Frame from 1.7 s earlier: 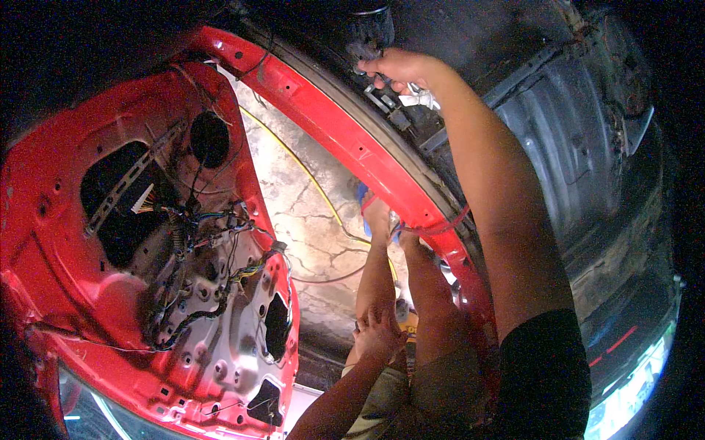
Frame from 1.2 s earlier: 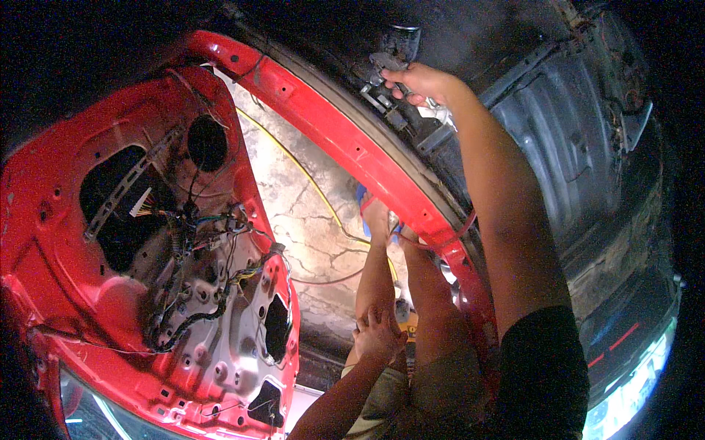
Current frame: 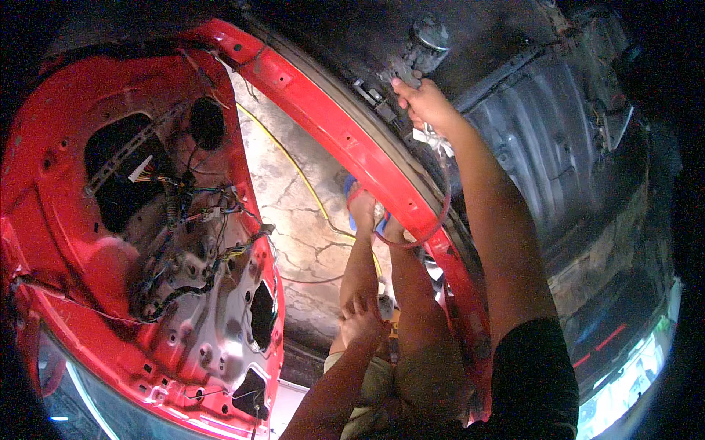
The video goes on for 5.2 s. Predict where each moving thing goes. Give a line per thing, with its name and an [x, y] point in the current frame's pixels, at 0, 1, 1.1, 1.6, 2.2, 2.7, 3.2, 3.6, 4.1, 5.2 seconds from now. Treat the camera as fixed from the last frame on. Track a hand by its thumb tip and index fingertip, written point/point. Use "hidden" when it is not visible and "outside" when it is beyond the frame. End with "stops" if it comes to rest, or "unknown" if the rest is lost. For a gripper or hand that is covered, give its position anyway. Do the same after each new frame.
metal paint spray gun with cup: [410, 68] [445, 105] [462, 109] [459, 128] [463, 116] [461, 135] [450, 141] [485, 151] [479, 158] [502, 86]
red air hose: [439, 222] [467, 258] [466, 259] [478, 278] [449, 266] [411, 262] [417, 282] [412, 273] [436, 294] [450, 234]
left hand: [388, 325]/[368, 296] [382, 325]/[363, 297] [383, 324]/[363, 298] [379, 322]/[360, 295] [379, 321]/[360, 295] [383, 322]/[363, 294] [380, 323]/[362, 299] [380, 328]/[361, 305] [374, 333]/[353, 307] [364, 328]/[348, 302]
right hand: [392, 81]/[400, 95] [431, 121]/[440, 139] [445, 117]/[452, 138] [443, 145]/[453, 165] [442, 127]/[444, 142] [442, 134]/[434, 145] [432, 153]/[427, 164] [464, 152]/[454, 163] [461, 167]/[455, 188] [476, 83]/[470, 108]

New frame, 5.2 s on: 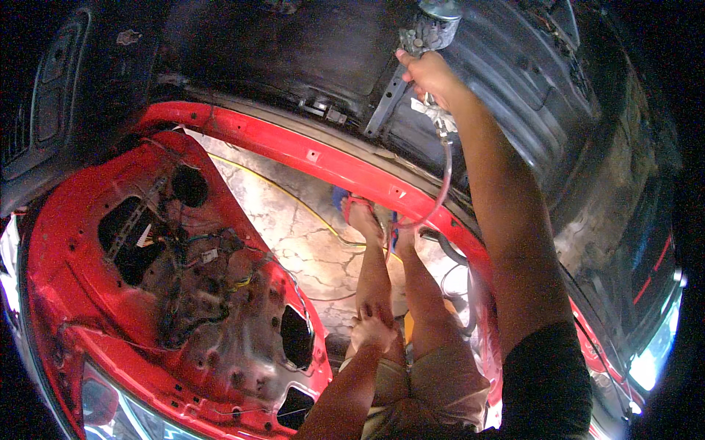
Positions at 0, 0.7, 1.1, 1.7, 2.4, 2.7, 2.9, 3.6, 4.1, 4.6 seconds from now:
metal paint spray gun with cup: [421, 40] [389, 185] [466, 193] [507, 162] [530, 164] [517, 152] [508, 132] [541, 176] [494, 105] [504, 129]
red air hose: [437, 206] [432, 243] [409, 291] [420, 263] [434, 256] [434, 262] [438, 262] [442, 257] [434, 254] [427, 250]
left hand: [395, 326]/[374, 305] [375, 324]/[351, 302] [391, 314]/[380, 281] [384, 320]/[376, 305] [384, 318]/[379, 295] [380, 318]/[377, 295] [381, 318]/[377, 294] [382, 317]/[375, 294] [376, 316]/[372, 295] [374, 314]/[369, 300]
right hand: [395, 50]/[404, 76] [365, 207]/[377, 198] [445, 199]/[441, 193] [487, 152]/[483, 166] [514, 159]/[511, 161] [501, 144]/[494, 148] [495, 132]/[485, 137] [524, 169]/[520, 169] [477, 108]/[468, 115] [482, 126]/[481, 134]

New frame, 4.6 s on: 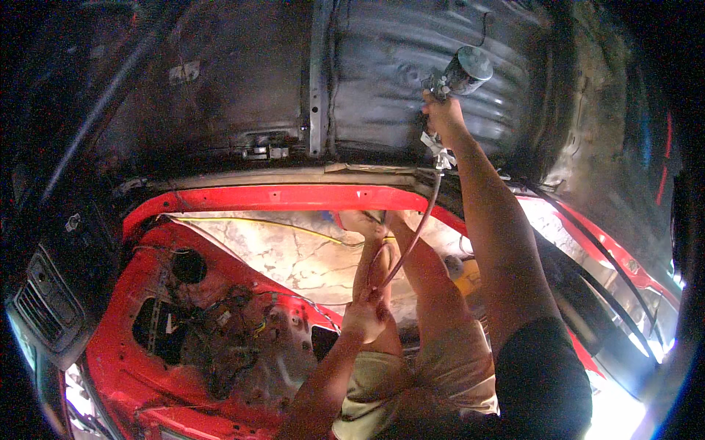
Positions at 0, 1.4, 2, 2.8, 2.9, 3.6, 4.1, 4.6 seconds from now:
metal paint spray gun with cup: [447, 85] [287, 107] [245, 137] [178, 153] [185, 132] outside outside outside
red air hose: [412, 240] [336, 232] [334, 245] [301, 218] [297, 215] [299, 139] [345, 126] [325, 180]
left hand: [386, 312]/[380, 300] [305, 211]/[314, 202] [315, 219]/[309, 210] [267, 204]/[271, 200] [273, 197]/[280, 205] [269, 194]/[263, 208] [305, 179]/[290, 192] [326, 203]/[288, 138]
right hand: [422, 93]/[426, 101] [269, 147]/[290, 137] [238, 179]/[261, 162] [184, 197]/[206, 193] [187, 174]/[210, 174] outside outside [304, 16]/[299, 17]

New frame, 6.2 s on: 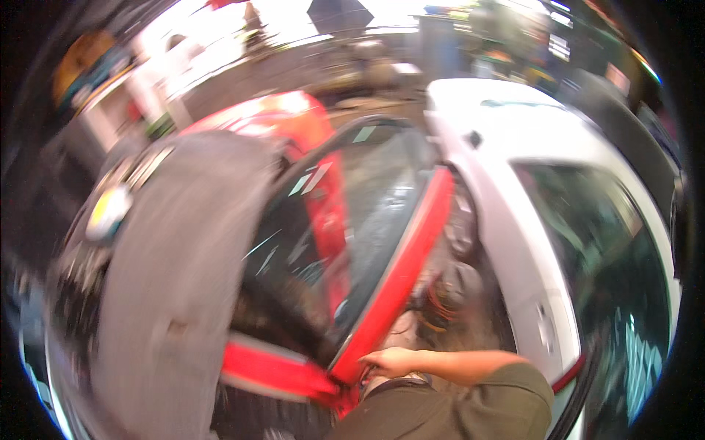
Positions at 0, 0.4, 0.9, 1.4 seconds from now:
metal paint spray gun with cup: hidden outside outside [299, 425]
red air hose: hidden [336, 408] [364, 415] [368, 430]
left hand: [300, 419]/[288, 417] outside outside [376, 432]/outside
right hand: [372, 376]/[360, 362] [346, 395]/[327, 391] outside/[345, 436] [315, 432]/[320, 423]

